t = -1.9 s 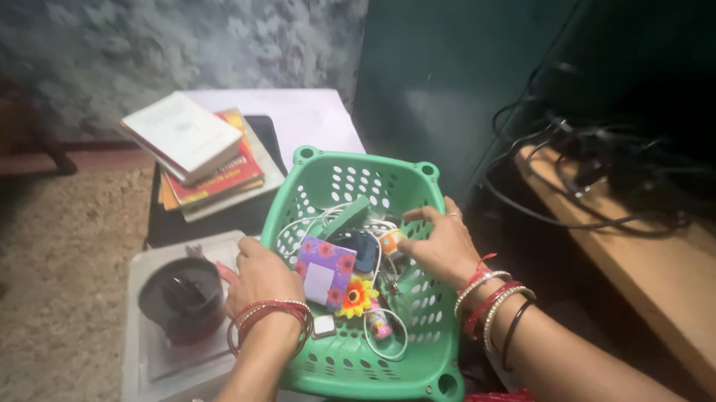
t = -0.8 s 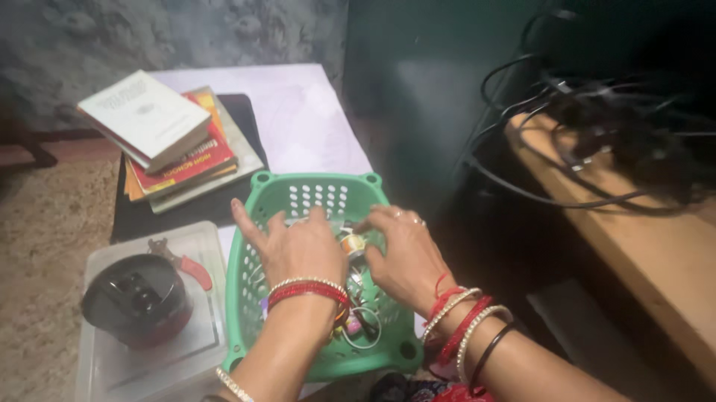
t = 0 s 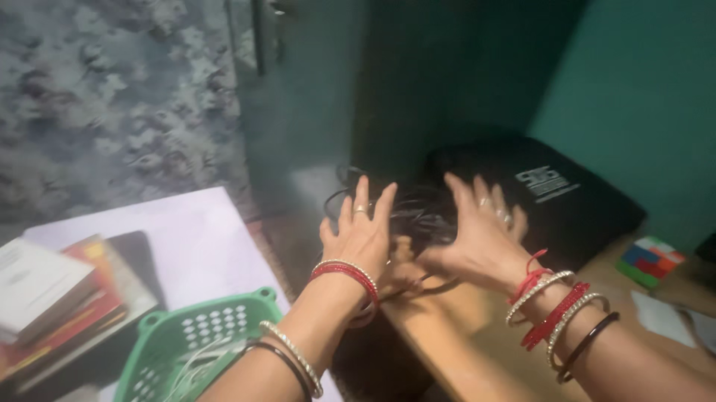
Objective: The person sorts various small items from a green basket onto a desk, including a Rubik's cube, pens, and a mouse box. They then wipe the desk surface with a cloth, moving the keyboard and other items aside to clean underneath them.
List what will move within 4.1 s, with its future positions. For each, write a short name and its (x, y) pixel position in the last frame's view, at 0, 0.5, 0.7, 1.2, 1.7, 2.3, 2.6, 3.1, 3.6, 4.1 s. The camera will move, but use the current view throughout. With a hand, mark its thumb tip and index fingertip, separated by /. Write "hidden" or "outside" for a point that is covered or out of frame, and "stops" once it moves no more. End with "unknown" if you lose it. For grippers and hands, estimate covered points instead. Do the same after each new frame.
black cable bundle with adapter: (408, 223) (418, 236) (430, 240) (433, 237) (419, 256) (379, 237) (248, 213) (154, 313) (205, 387) (200, 401)
left hand: (407, 288)/(386, 191) (407, 250)/(404, 223) (401, 247)/(401, 212) (411, 221)/(414, 199) (387, 266)/(392, 237) (343, 284)/(352, 213) (216, 233)/(212, 182) (103, 329)/(110, 287) (187, 398)/(187, 345) outside
right hand: (420, 264)/(450, 174) (442, 280)/(456, 240) (481, 244)/(484, 234) (445, 299)/(454, 219) (444, 317)/(442, 246) (391, 267)/(410, 228) (286, 227)/(291, 189) (183, 321)/(193, 287) (229, 400)/(244, 342) outside/(235, 389)

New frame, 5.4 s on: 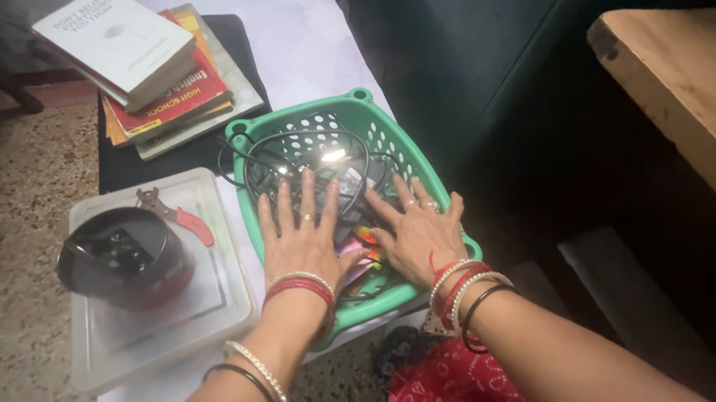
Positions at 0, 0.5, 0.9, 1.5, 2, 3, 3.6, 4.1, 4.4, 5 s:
green plastic basket: (341, 212) (362, 199) (361, 204) (361, 204) hidden hidden hidden hidden hidden hidden
black cable bundle with adapter: (330, 184) (344, 168) (301, 164) (301, 164) hidden hidden hidden hidden hidden hidden
left hand: (364, 250)/(336, 172) (344, 216)/(327, 168) (412, 148)/(414, 91) outside outside outside unknown
right hand: (375, 234)/(369, 190) (365, 219)/(371, 173) (437, 135)/(437, 78) outside outside outside unknown

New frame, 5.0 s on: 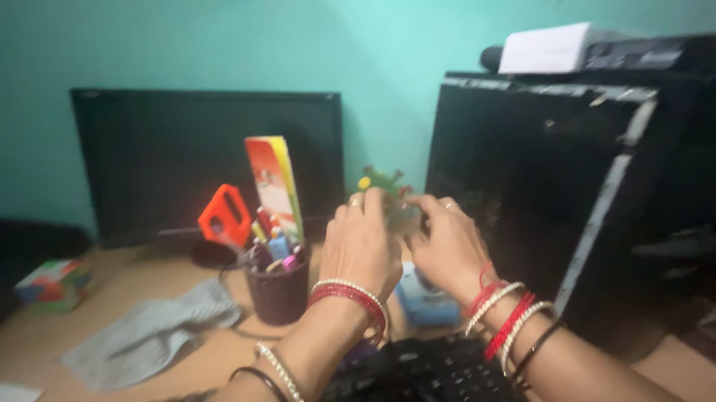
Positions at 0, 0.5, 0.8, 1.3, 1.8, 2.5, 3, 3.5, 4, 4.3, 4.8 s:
white Dell mouse box: (554, 49) (554, 49) (554, 49) (599, 45) (606, 67) (537, 59) outside outside outside outside outside
black phone box with S logo: (649, 53) (649, 53) (649, 53) (648, 81) (645, 104) (590, 90) (593, 35) (348, 27) (65, 112) outside outside
left hand: (381, 242)/(384, 201) (454, 127)/(450, 94) (579, 55)/(551, 40) (622, 25)/(540, 32) (596, 46)/(538, 59) (517, 54)/(450, 53) (486, 13)/(406, 34) outside/(154, 9) outside outside unknown
right hand: (410, 230)/(408, 199) (488, 121)/(473, 97) (626, 19)/outside (684, 16)/(672, 51) (672, 70)/outside (638, 38)/(675, 27) outside (357, 3)/outside (86, 63)/(168, 42) outside outside

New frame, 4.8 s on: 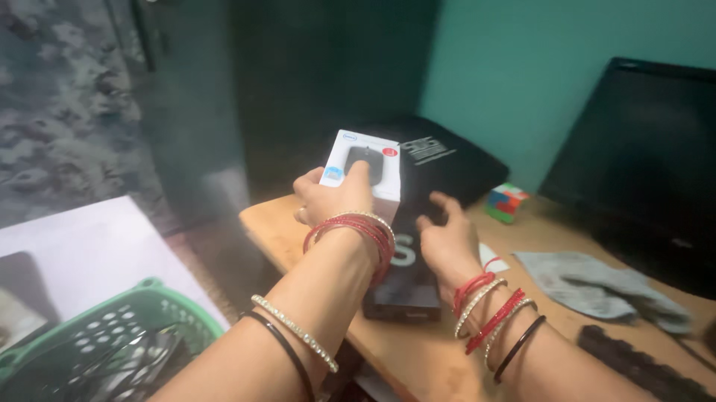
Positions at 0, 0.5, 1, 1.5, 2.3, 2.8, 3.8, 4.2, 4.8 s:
white Dell mouse box: (364, 168) (184, 215) (103, 388) outside outside stops
black phone box with S logo: (403, 262) (407, 273) (407, 273) (407, 273) (407, 273) (394, 255) (371, 247) (364, 245) (204, 251)
clear strip of adhesive dots: hidden hidden hidden hidden (419, 274) hidden hidden (397, 241) hidden
left hand: (363, 171)/(320, 174) (182, 207)/(161, 216) (104, 367)/(110, 367) outside/(131, 395) (269, 265)/(250, 241) (430, 286)/(369, 225) (398, 269)/(356, 232) (391, 268)/(348, 228) (236, 265)/(175, 233)
right hand: (423, 210)/(439, 189) (233, 213)/(254, 201) (139, 385)/(186, 343) outside/(193, 380) (267, 248)/(253, 225) (424, 243)/(425, 217) (414, 260)/(423, 253) (403, 246)/(402, 236) (252, 249)/(248, 245)

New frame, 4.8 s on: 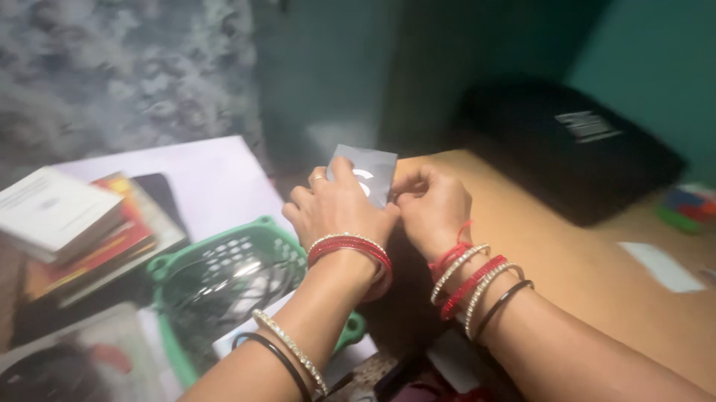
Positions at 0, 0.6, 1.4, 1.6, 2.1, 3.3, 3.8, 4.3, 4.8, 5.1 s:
black phone box with S logo: (360, 188) (240, 252) (229, 271) (231, 267) (235, 264) (235, 262) (230, 281) (258, 258) stops
left hand: (396, 206)/(340, 164) (267, 270)/(218, 238) (220, 248)/(188, 248) (226, 249)/(193, 250) (261, 254)/(199, 253) (231, 266)/(218, 250) (249, 296)/(214, 259) (267, 262)/(232, 216) (399, 188)/(385, 148) (578, 208)/(566, 178)
right hand: (404, 193)/(399, 189) (274, 263)/(277, 245) (271, 303)/(294, 252) (279, 284)/(283, 252) (261, 252)/(252, 255) (265, 284)/(223, 247) (277, 304)/(235, 259) (281, 263)/(264, 225) (414, 184)/(404, 161) (612, 197)/(599, 184)

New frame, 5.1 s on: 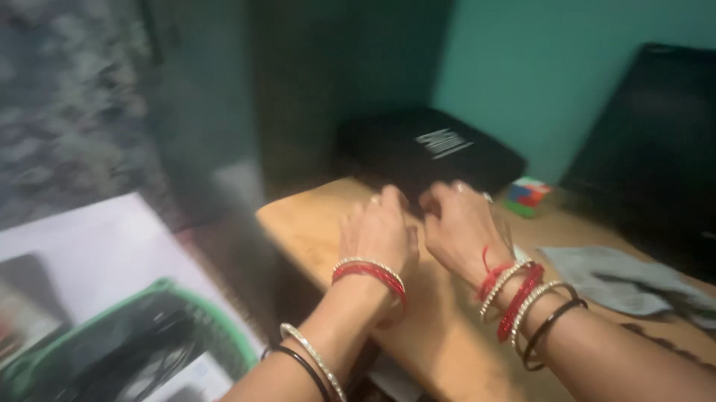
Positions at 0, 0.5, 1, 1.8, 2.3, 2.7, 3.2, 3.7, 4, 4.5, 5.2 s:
small white folded paper: (520, 259) (506, 257) (454, 232) (148, 314) (114, 396) (109, 392) (101, 386) hidden hidden hidden hidden
grey cloth: (621, 286) (621, 286) (621, 286) (621, 286) (621, 286) (621, 286) (621, 286) (621, 286) (605, 290) (612, 278) (454, 282)
left hand: (410, 227)/(398, 202) (496, 251)/(493, 233) (452, 214)/(430, 202) (133, 313)/(125, 291) outside/(103, 394) (134, 343)/(129, 322) (318, 231)/(311, 209) (529, 234)/(518, 208) (582, 250)/(577, 220) (569, 266)/(572, 210) (432, 254)/(448, 258)
right hand: (430, 213)/(423, 203) (524, 274)/(529, 272) (466, 222)/(465, 234) (182, 308)/(172, 301) outside/(131, 375) (136, 353)/(137, 322) (323, 232)/(320, 216) (578, 224)/(564, 219) (634, 244)/(631, 245) (615, 256)/(607, 250) (491, 220)/(529, 216)

